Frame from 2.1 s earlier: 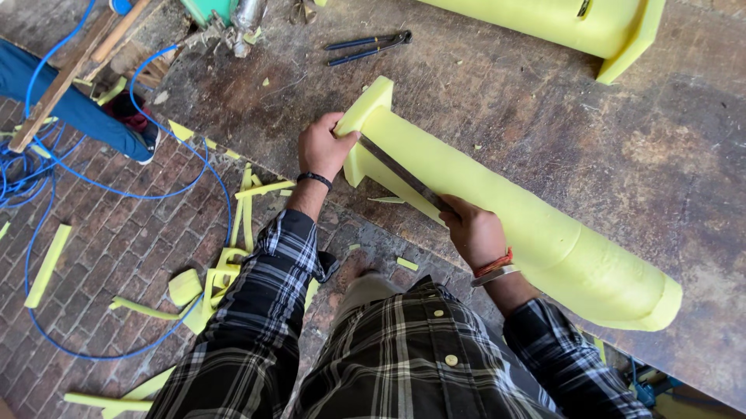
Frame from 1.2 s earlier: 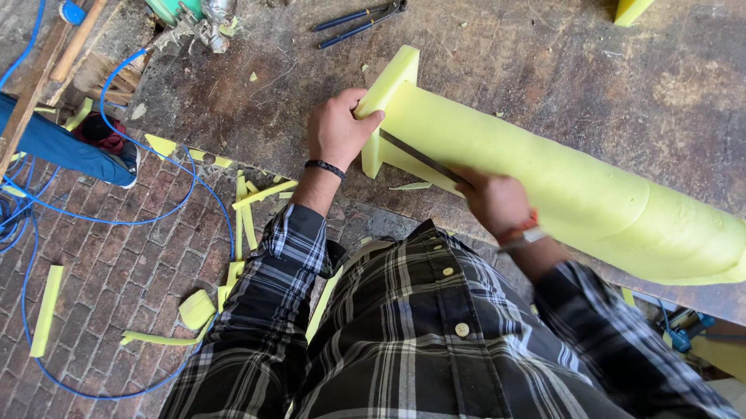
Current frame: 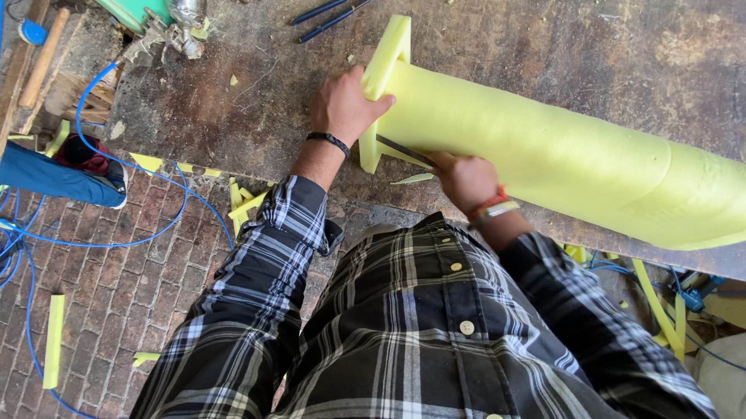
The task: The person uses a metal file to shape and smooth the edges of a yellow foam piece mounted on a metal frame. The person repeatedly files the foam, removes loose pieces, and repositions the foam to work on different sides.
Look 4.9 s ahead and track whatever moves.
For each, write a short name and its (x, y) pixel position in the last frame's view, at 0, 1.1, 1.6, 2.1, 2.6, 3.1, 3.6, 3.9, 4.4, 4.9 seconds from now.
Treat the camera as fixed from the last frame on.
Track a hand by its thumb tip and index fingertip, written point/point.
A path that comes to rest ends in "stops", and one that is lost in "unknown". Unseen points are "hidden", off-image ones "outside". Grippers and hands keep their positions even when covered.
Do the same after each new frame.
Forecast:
long flat metal file: (404, 151) hidden outside (683, 192) (441, 178) (421, 157) (411, 160) (415, 165) (403, 160) (406, 167)
yellow foam-covered piece with bolts: (559, 155) (567, 170) (537, 181) (509, 240) (511, 207) (508, 201) (500, 191) (505, 199) (531, 210) (552, 206)
left hand: (390, 98)/(366, 80) (396, 128)/(373, 85) (348, 129)/(360, 131) (348, 180)/(346, 177) (351, 134)/(328, 128) (359, 131)/(343, 120) (347, 123)/(332, 115) (345, 122)/(331, 114) (353, 116)/(339, 105) (345, 149)/(335, 136)
right hand: (450, 175)/(450, 166) (592, 231)/(593, 227) (741, 247)/outside (702, 257)/(697, 255) (528, 199)/(511, 195) (490, 174)/(470, 174) (475, 172)/(458, 171) (471, 177)/(453, 173) (467, 178)/(454, 169) (463, 189)/(451, 176)

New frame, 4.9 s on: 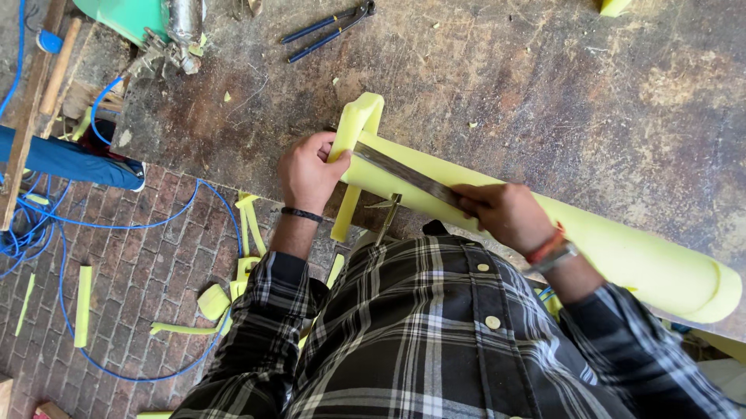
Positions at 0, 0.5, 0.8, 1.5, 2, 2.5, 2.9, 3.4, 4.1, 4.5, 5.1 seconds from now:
long flat metal file: (406, 173) (421, 164) (420, 164) (459, 119) (531, 37) (542, 97) (586, 151) outside (529, 68) (216, 186) (134, 397)
yellow foam-covered piece with bolts: (548, 227) (562, 216) (563, 211) (541, 183) (566, 147) (566, 147) (566, 147) (559, 159) (369, 180) (209, 391) outside
curved yellow foam offcut strip: hidden hidden hidden (290, 78) (335, 145) (117, 242) hidden hidden hidden hidden hidden
left hand: (346, 152)/(337, 139) (356, 120)/(348, 106) (357, 113)/(348, 100) (278, 99)/(264, 89) (305, 180)/(294, 167) (190, 275)/(197, 288) (337, 177)/(326, 161) (409, 147)/(399, 139) (236, 239)/(247, 239) outside outside
right hand: (461, 200)/(450, 185) (467, 191)/(458, 173) (480, 197)/(457, 171) (521, 179)/(514, 161) (551, 122)/(554, 107) (539, 173)/(543, 160) (540, 221)/(543, 209) (706, 253)/(706, 252) (529, 132)/(536, 128) (274, 202)/(282, 189) (158, 383)/(170, 367)

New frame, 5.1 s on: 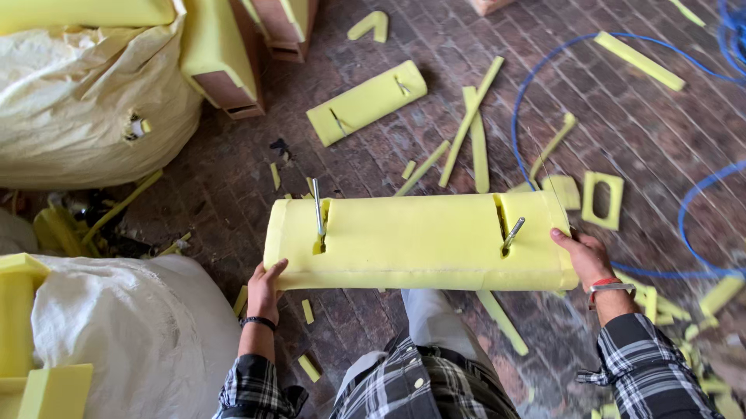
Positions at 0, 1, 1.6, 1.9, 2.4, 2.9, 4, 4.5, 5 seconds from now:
long flat metal file: (555, 196) (443, 108) (432, 79) (429, 79) (353, 67) (268, 84) outside outside outside
yellow foam-covered piece with bolts: (417, 242) (384, 136) (370, 113) (364, 115) (364, 115) (364, 115) (364, 115) hidden hidden
left hand: (283, 261)/(280, 258) (337, 206)/(328, 207) (337, 169)/(325, 166) (346, 187)/(327, 186) (333, 156)/(323, 149) (301, 211)/(288, 208) outside outside outside
right hand: (555, 231)/(553, 235) (453, 126)/(453, 131) (432, 102)/(435, 107) (429, 105)/(426, 107) (373, 90)/(367, 93) (300, 116)/(294, 126) (70, 301)/(77, 315) outside outside

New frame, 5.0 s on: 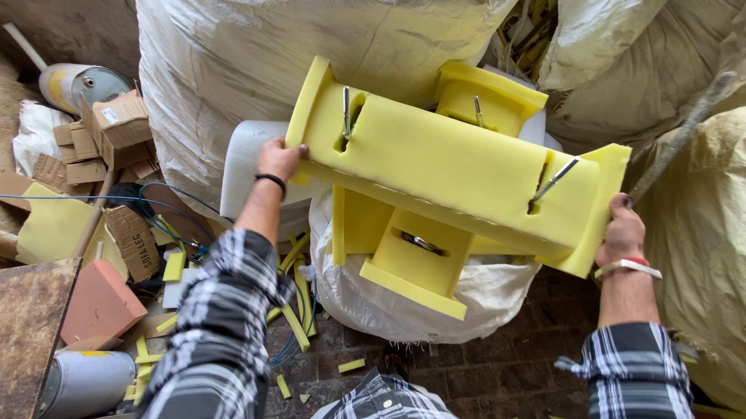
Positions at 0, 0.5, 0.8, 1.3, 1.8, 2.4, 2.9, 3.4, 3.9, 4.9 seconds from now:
long flat metal file: (680, 140) (546, 112) (241, 97) outside outside outside outside outside outside outside
yellow foam-covered piece with bolts and end flanges: (449, 166) (321, 150) (82, 280) outside outside outside outside outside outside outside
left hand: (306, 145)/(299, 143) (120, 231)/(130, 213) outside outside outside outside outside outside outside outside
right hand: (626, 196)/(605, 191) (534, 98)/(507, 92) (235, 123)/(227, 124) outside outside outside outside outside outside outside

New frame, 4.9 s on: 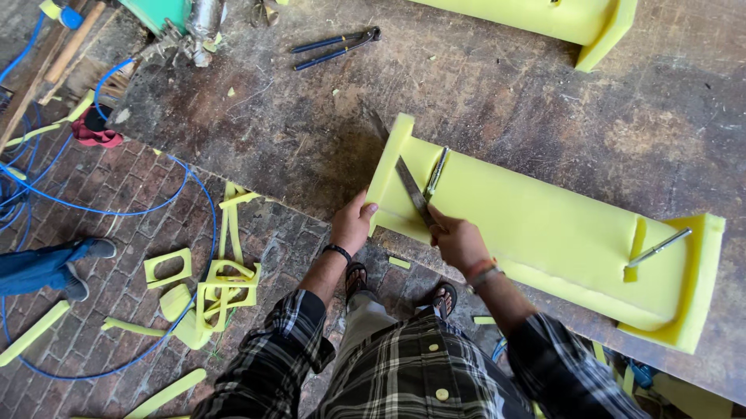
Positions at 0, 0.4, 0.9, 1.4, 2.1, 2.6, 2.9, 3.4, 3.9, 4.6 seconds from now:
long flat metal file: (404, 177) (396, 182) (406, 207) (413, 221) (412, 227) (468, 246) outside outside (453, 235) (421, 231)
yellow foam-covered piece with bolts and end flanges: (539, 233) (533, 235) (533, 231) (529, 224) (527, 226) (531, 229) (529, 233) (516, 288) (508, 303) (483, 295)
left hand: (375, 206)/(368, 188) (371, 216)/(356, 211) (368, 223)/(354, 218) (362, 219)/(349, 214) (361, 218)/(350, 215) (367, 225)/(349, 213) (380, 229)/(374, 219) (345, 187)/(327, 193) (342, 190)/(339, 167) (339, 182)/(336, 178)
right hand: (442, 243)/(436, 222) (450, 244)/(438, 220) (462, 252)/(445, 231) (462, 251)/(444, 231) (465, 253)/(441, 234) (556, 287)/(542, 257) (741, 324)/(737, 320) (738, 334)/(733, 326) (558, 297)/(540, 280) (489, 267)/(470, 253)

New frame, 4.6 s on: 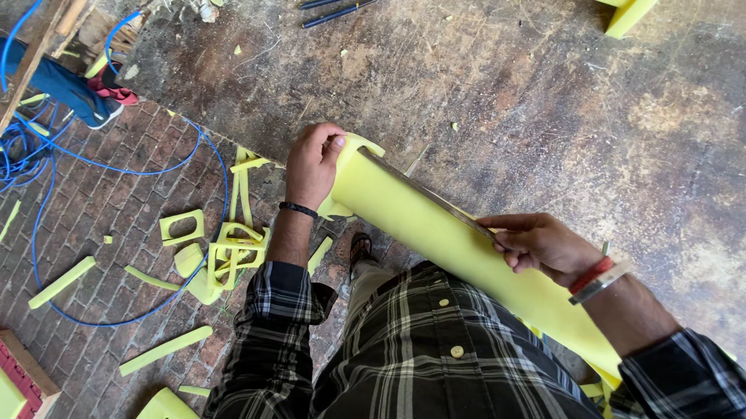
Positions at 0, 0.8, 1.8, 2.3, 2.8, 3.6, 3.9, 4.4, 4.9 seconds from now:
long flat metal file: (425, 193) (413, 189) (419, 195) (414, 166) (401, 158) (393, 176) (408, 195) (399, 199) (395, 204)
yellow foam-covered piece with bolts and end flanges: (484, 262) (501, 265) (542, 260) (549, 240) (546, 241) (540, 244) (534, 229) stops
left hand: (341, 136)/(339, 132) (351, 122)/(352, 122) (377, 94)/(377, 90) (364, 138)/(354, 129) (367, 132)/(355, 124) (364, 133)/(353, 125) (365, 136)/(350, 130) (368, 153)/(348, 136) (371, 153)/(353, 132)
right hand: (493, 234)/(475, 219) (472, 228)/(464, 211) (475, 240)/(465, 217) (474, 220)/(466, 199) (463, 217)/(457, 191) (446, 213)/(430, 194) (463, 235)/(446, 213) (452, 235)/(434, 213) (447, 241)/(430, 221)

